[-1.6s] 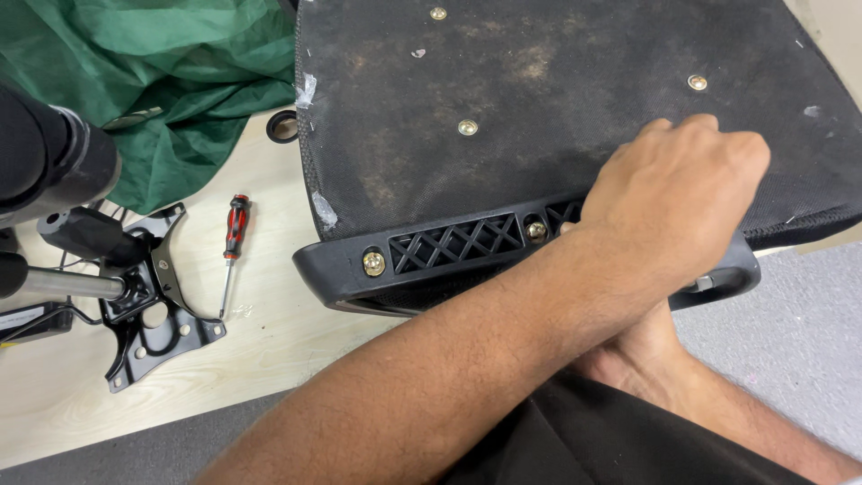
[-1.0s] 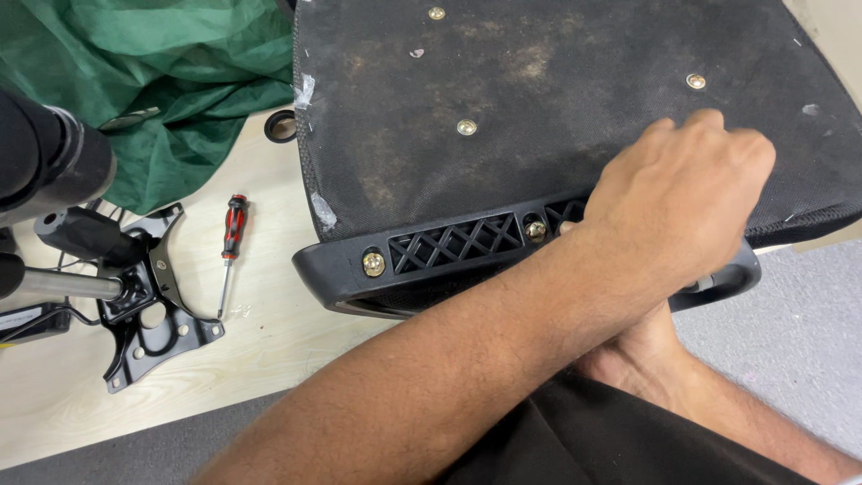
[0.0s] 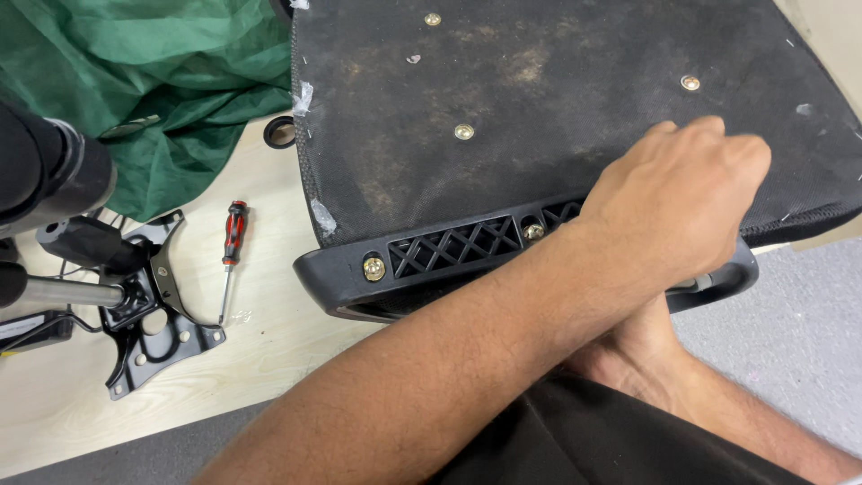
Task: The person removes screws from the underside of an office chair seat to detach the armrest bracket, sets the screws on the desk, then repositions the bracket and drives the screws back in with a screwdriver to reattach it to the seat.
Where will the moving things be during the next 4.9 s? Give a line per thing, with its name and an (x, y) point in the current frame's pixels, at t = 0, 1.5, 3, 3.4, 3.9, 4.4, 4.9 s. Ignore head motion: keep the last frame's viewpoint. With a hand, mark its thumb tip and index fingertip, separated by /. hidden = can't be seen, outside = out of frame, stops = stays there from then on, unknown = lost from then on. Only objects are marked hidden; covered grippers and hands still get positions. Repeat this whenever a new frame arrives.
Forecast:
black-handled screwdriver: hidden hidden (625, 345) (755, 330) (718, 291) (671, 373) (783, 367)
black plastic armrest bracket: (504, 242) (484, 243) (501, 232) (494, 229) (496, 230) (498, 225) (492, 213)
left hand: (714, 202)/(717, 191) (729, 169)/(745, 168) (469, 263)/(482, 258) (465, 265)/(467, 253) (467, 261)/(463, 256) (463, 254)/(460, 251) (461, 239)/(452, 247)
right hand: (606, 229)/(563, 257) (608, 222)/(558, 245) (599, 333)/(559, 342) (772, 257)/(740, 313) (739, 233)/(688, 212) (681, 389)/(641, 362) outside/(791, 374)

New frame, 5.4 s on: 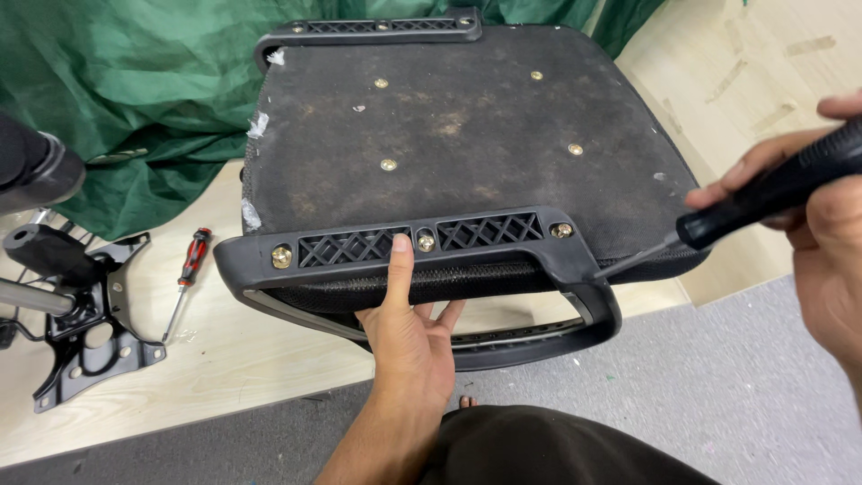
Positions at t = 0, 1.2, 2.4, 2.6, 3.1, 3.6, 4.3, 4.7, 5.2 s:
black-handled screwdriver: (741, 209) (677, 161) (674, 151) (662, 153) (659, 162) (672, 173) (649, 156) (652, 154) (661, 166)
black plastic armrest bracket: (416, 248) (421, 277) (415, 275) (416, 277) stops
brass screw: (562, 230) (554, 259) (553, 257) (552, 260) stops
left hand: (405, 242)/(373, 258) (415, 278)/(374, 282) (407, 274)/(378, 285) (406, 274)/(378, 285) (405, 277)/(381, 286) (405, 274)/(384, 281) (408, 275)/(384, 290) (405, 273)/(396, 280) (404, 275)/(399, 284)
right hand: (818, 162)/(809, 110) (687, 151)/(714, 110) (684, 155)/(760, 55) (698, 151)/(771, 49) (700, 136)/(745, 56) (677, 142)/(715, 92) (699, 121)/(722, 59) (660, 140)/(715, 84) (679, 92)/(705, 56)

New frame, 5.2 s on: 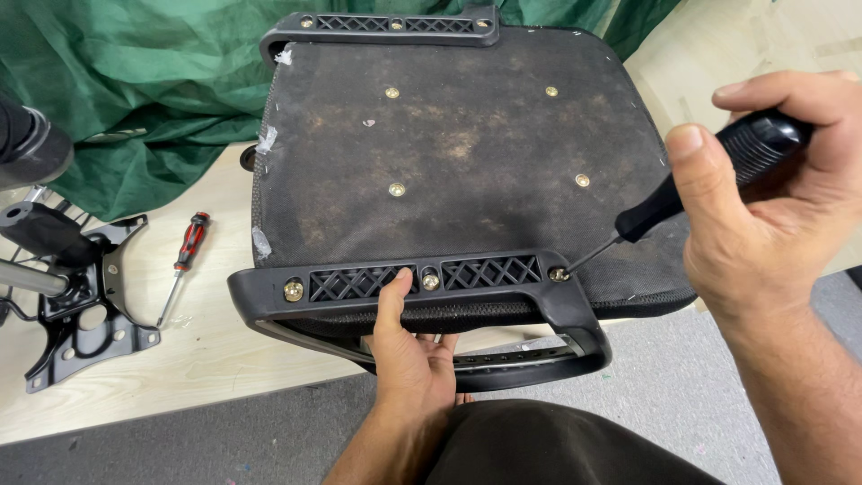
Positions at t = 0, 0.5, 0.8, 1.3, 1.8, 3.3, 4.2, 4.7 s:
black-handled screwdriver: (673, 193) (653, 191) (655, 194) (650, 178) (657, 186) (640, 178) (634, 177) (654, 193)
left hand: (405, 277)/(399, 284) (405, 277)/(415, 284) (405, 277)/(417, 285) (407, 279)/(415, 289) (404, 278)/(418, 285) stops
right hand: (698, 120)/(729, 85) (684, 151)/(718, 101) (669, 153)/(727, 101) (665, 158)/(726, 111) (726, 143)/(719, 100) (667, 156)/(689, 97) (671, 154)/(681, 94) (633, 171)/(692, 97)

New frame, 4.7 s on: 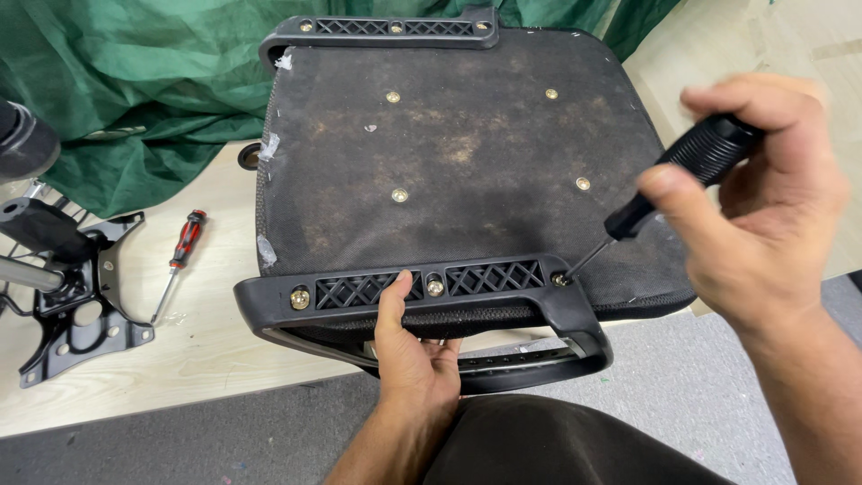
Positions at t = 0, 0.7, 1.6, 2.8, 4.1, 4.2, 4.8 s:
black-handled screwdriver: (653, 195) (639, 180) (636, 194) (647, 187) (513, 187) (508, 185) (505, 182)
brass screw: (560, 280) (560, 278) (557, 279) (555, 277) (533, 270) stops
right hand: (633, 174)/(691, 99) (675, 162)/(690, 97) (641, 179)/(676, 121) (641, 186)/(704, 124) (534, 204)/(580, 135) (527, 202)/(572, 132) (512, 199)/(562, 122)

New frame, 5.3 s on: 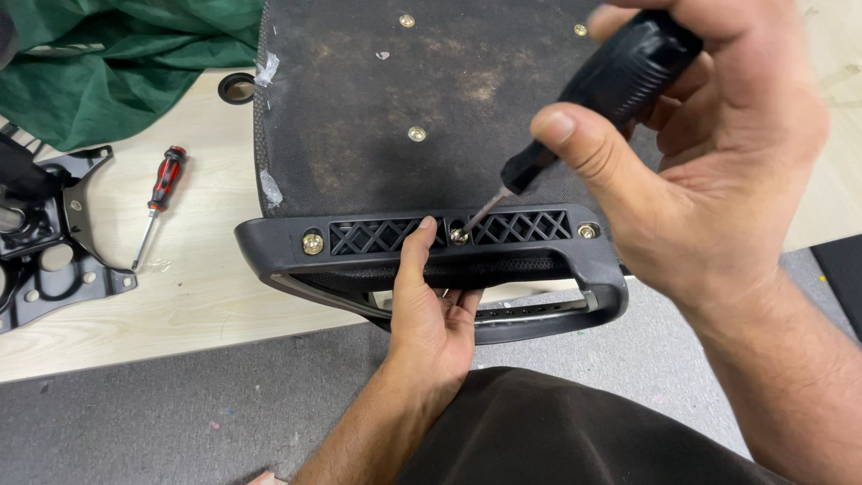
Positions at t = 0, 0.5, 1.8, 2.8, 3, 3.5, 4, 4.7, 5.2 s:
black-handled screwdriver: (572, 121) (540, 119) (546, 130) (563, 128) (568, 140) (547, 120) (555, 110) (560, 137) (527, 138)
brass screw: (458, 236) (459, 234) (467, 244) stops
left hand: (428, 228)/(449, 247) (427, 230)/(451, 245) (456, 243)/(462, 258) (458, 245)/(465, 258) stops
right hand: (560, 134)/(637, 32) (541, 122)/outside (587, 108)/(604, 24) (546, 94)/(562, 12) (553, 93)/(578, 5) (599, 90)/outside (610, 67)/outside (520, 137)/(554, 38) (511, 146)/(552, 47)

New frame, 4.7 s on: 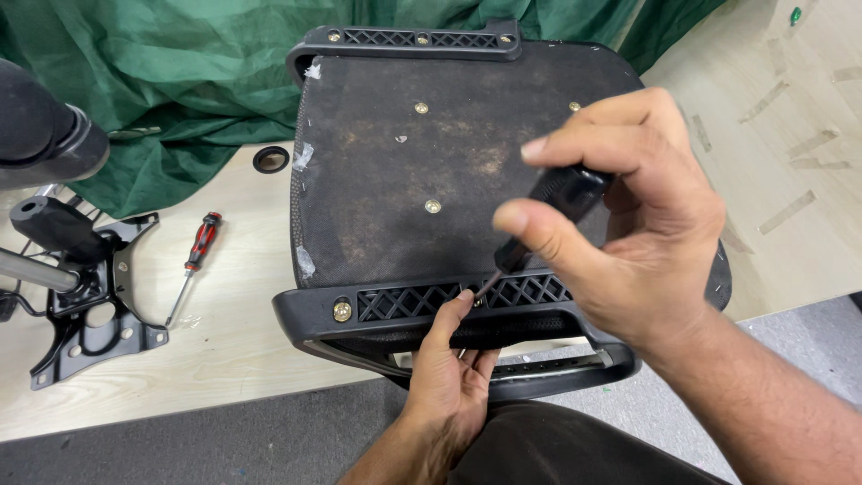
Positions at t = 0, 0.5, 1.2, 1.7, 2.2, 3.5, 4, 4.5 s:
black-handled screwdriver: (541, 216) (516, 214) (546, 221) (515, 223) (518, 212) (521, 204) (437, 205) (362, 203)
black plastic armrest bracket: (455, 302) (454, 301) (456, 300) (452, 300) (454, 302) (454, 282) (460, 282) (461, 282)
left hand: (465, 297)/(475, 309) (465, 297)/(477, 311) (466, 295)/(475, 306) (465, 296)/(478, 307) (465, 298)/(477, 311) (362, 306)/(431, 299) (374, 307)/(438, 300) (373, 308)/(438, 306)
right hand: (509, 215)/(532, 141) (503, 219)/(530, 147) (531, 203)/(540, 130) (553, 218)/(527, 132) (520, 212)/(507, 136) (518, 195)/(539, 117) (440, 203)/(471, 97) (376, 201)/(389, 124)

